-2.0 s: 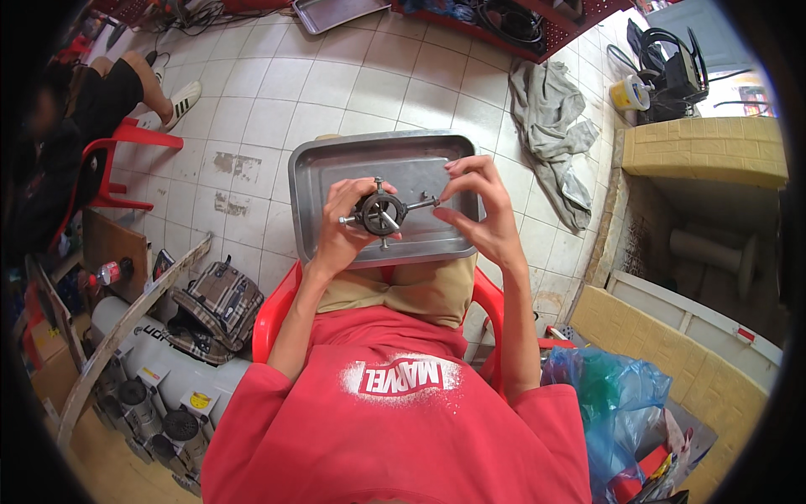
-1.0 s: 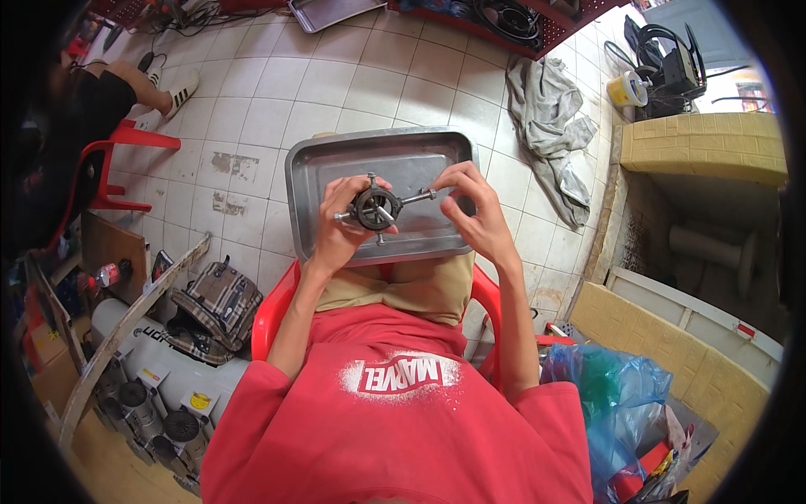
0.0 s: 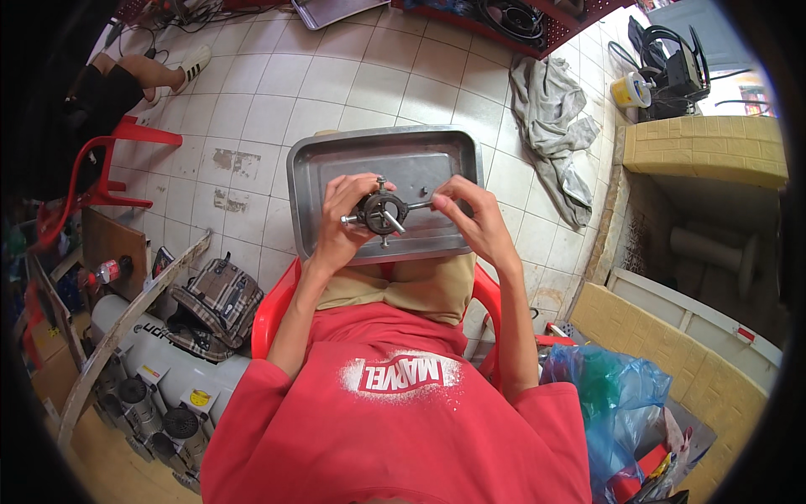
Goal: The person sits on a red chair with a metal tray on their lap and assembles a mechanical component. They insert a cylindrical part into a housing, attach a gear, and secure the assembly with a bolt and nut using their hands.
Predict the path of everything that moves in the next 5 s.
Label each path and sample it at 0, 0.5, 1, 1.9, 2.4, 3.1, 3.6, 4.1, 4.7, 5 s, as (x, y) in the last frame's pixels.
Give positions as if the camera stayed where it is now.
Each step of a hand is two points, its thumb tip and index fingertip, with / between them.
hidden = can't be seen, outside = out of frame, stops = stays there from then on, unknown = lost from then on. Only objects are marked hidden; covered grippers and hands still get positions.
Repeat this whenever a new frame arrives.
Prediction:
black cylindrical housing with shaft and gear: (383, 213) (368, 198) (382, 197) (382, 198) (381, 201) (380, 207) (378, 211) (373, 211) (377, 184) (379, 178)
silver bolt with nut: (384, 241) (379, 225) hidden hidden (408, 210) (411, 217) (409, 220) (406, 222) (408, 196) (406, 177)
left hand: (396, 228)/(387, 189) (387, 219)/(367, 187) (410, 221)/(367, 192) (415, 214)/(365, 197) (414, 217)/(361, 195) (413, 220)/(359, 194) (401, 217)/(354, 198) (394, 215)/(352, 197) (414, 198)/(374, 179) (427, 200)/(414, 178)
right hand: (433, 206)/(438, 205) (440, 204)/(441, 183) (402, 218)/(415, 214) (405, 205)/(413, 206) (408, 211)/(415, 206) (413, 222)/(422, 206) (411, 230)/(422, 213) (409, 229)/(416, 209) (401, 196)/(411, 193) (405, 176)/(413, 177)

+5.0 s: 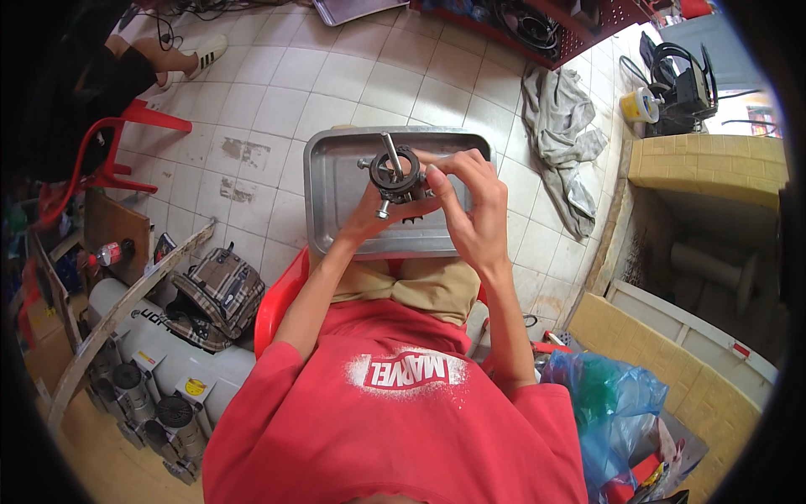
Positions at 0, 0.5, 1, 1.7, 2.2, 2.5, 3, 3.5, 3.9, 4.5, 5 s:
black cylindrical housing with shaft and gear: (398, 175) (423, 157) (418, 166) (413, 197) (415, 200) (417, 204) (412, 208) stops
silver bolt with nut: (427, 175) (462, 151) (455, 161) (451, 192) (454, 194) (449, 203) (443, 211) stops
left hand: (444, 200)/(432, 178) (453, 181)/(443, 179) (448, 186)/(430, 177) (423, 210)/(420, 194) (419, 214)/(418, 194) (411, 214)/(408, 191) (415, 220)/(412, 207) (424, 227)/(420, 212) (430, 228)/(411, 220) stops
right hand: (427, 175)/(434, 176) (471, 138)/(467, 152) (454, 178)/(465, 155) (451, 198)/(459, 181) (451, 200)/(446, 190) (447, 220)/(448, 195) (448, 220)/(450, 194) (437, 221)/(439, 207) (446, 208)/(451, 207) (450, 211)/(456, 201) (446, 215)/(451, 207)

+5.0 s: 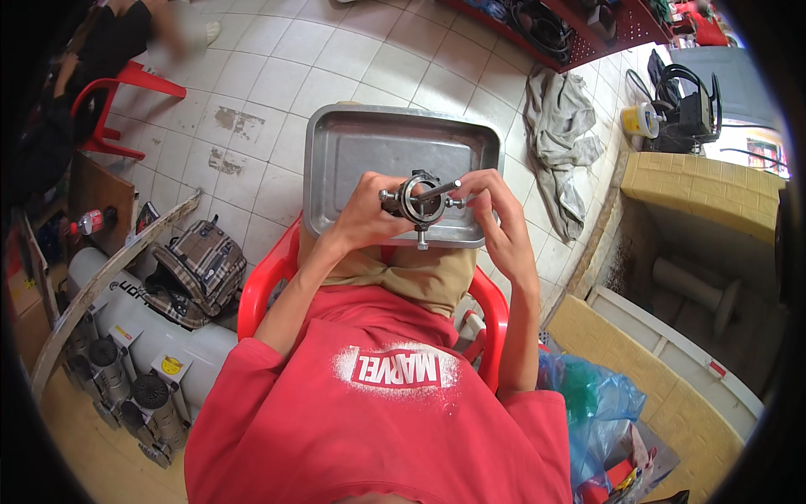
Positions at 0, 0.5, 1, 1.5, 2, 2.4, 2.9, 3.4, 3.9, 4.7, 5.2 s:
black cylindrical housing with shaft and gear: (418, 199) (416, 200) (416, 198) (413, 195) (414, 196) (413, 198) (415, 195) (415, 194) (417, 192) (393, 176) (379, 166)
silver bolt with nut: (455, 203) (449, 203) (447, 198) (446, 195) (448, 196) (447, 199) hidden hidden hidden (434, 183) (437, 181)
left hand: (429, 219)/(416, 206) (417, 218)/(414, 202) (412, 215)/(413, 199) (411, 216)/(410, 200) (411, 216)/(410, 201) (412, 217)/(414, 194) (414, 215)/(416, 192) (410, 216)/(414, 189) (414, 216)/(414, 192) (415, 195)/(401, 192) (398, 181)/(386, 174)
right hand: (454, 205)/(460, 198) (452, 197)/(449, 199) (454, 189)/(444, 194) (456, 188)/(449, 186) (452, 192)/(443, 199) (452, 188)/(440, 194) (442, 191)/(442, 198) (441, 190)/(440, 200) (442, 186)/(439, 192) (442, 187)/(442, 175) (446, 200)/(444, 175)

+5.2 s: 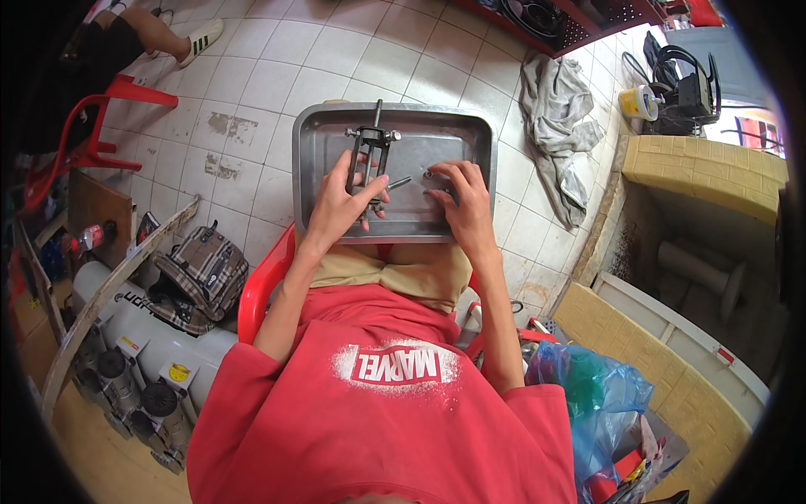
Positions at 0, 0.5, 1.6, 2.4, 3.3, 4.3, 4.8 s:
black cylindrical housing with shaft and gear: (368, 164) (373, 172) (383, 175) (399, 165) stops
silver bolt with nut: (429, 175) (430, 176) (451, 180) (435, 182) (420, 181) stops
left hand: (388, 178)/(376, 171) (386, 194)/(380, 172) (389, 189)/(382, 160) (414, 185)/(408, 179) (410, 187)/(406, 182) (404, 184)/(407, 177) (399, 182)/(402, 175)
right hand: (439, 193)/(436, 169) (441, 190)/(436, 175) (453, 178)/(460, 169) (450, 178)/(445, 163) (462, 181)/(454, 174) (423, 201)/(432, 171) (418, 203)/(428, 172)

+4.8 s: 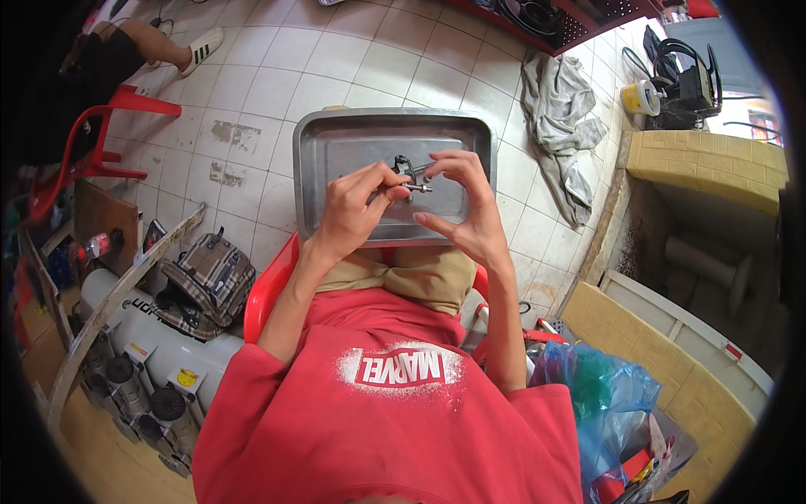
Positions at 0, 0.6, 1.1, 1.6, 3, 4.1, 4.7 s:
black cylindrical housing with shaft and gear: (397, 169) (397, 169) (397, 169) (397, 169) (385, 170) (412, 166) (421, 132)
silver bolt with nut: (417, 188) (413, 192) (410, 189) (415, 188) (427, 196) (464, 163) (478, 131)
left hand: (398, 186)/(401, 180) (394, 189)/(396, 184) (392, 187)/(395, 181) (395, 188)/(397, 180) (372, 179)/(371, 170) (409, 186)/(408, 131) (424, 175)/(405, 115)
right hand: (417, 206)/(425, 175) (416, 217)/(420, 185) (416, 217)/(422, 176) (422, 211)/(432, 169) (434, 179)/(428, 184) (454, 175)/(465, 152) (465, 135)/(473, 118)

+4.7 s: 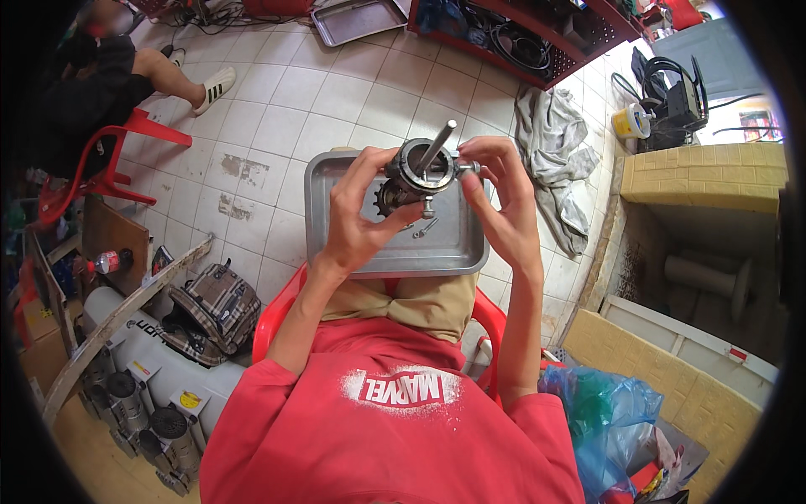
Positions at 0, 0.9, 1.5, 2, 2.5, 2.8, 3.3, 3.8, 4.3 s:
black cylindrical housing with shaft and gear: (419, 171) (418, 143) (406, 155) (414, 176) (414, 187) (413, 191) (408, 192) (404, 193) (409, 199)
silver bolt with nut: (467, 169) (468, 131) (454, 152) (464, 173) (464, 184) (464, 188) (456, 186) (454, 190) (456, 197)
left hand: (422, 209)/(406, 157) (434, 172)/(414, 143) (411, 194)/(400, 141) (415, 207)/(405, 151) (411, 215)/(407, 160) (416, 221)/(405, 165) (412, 219)/(401, 167) (410, 223)/(398, 171) (409, 224)/(402, 174)
right hand: (456, 173)/(462, 158) (466, 140)/(471, 123) (460, 169)/(477, 141) (464, 172)/(471, 162) (459, 204)/(472, 176) (457, 206)/(466, 181) (459, 202)/(469, 177) (460, 200)/(470, 177) (453, 216)/(460, 187)

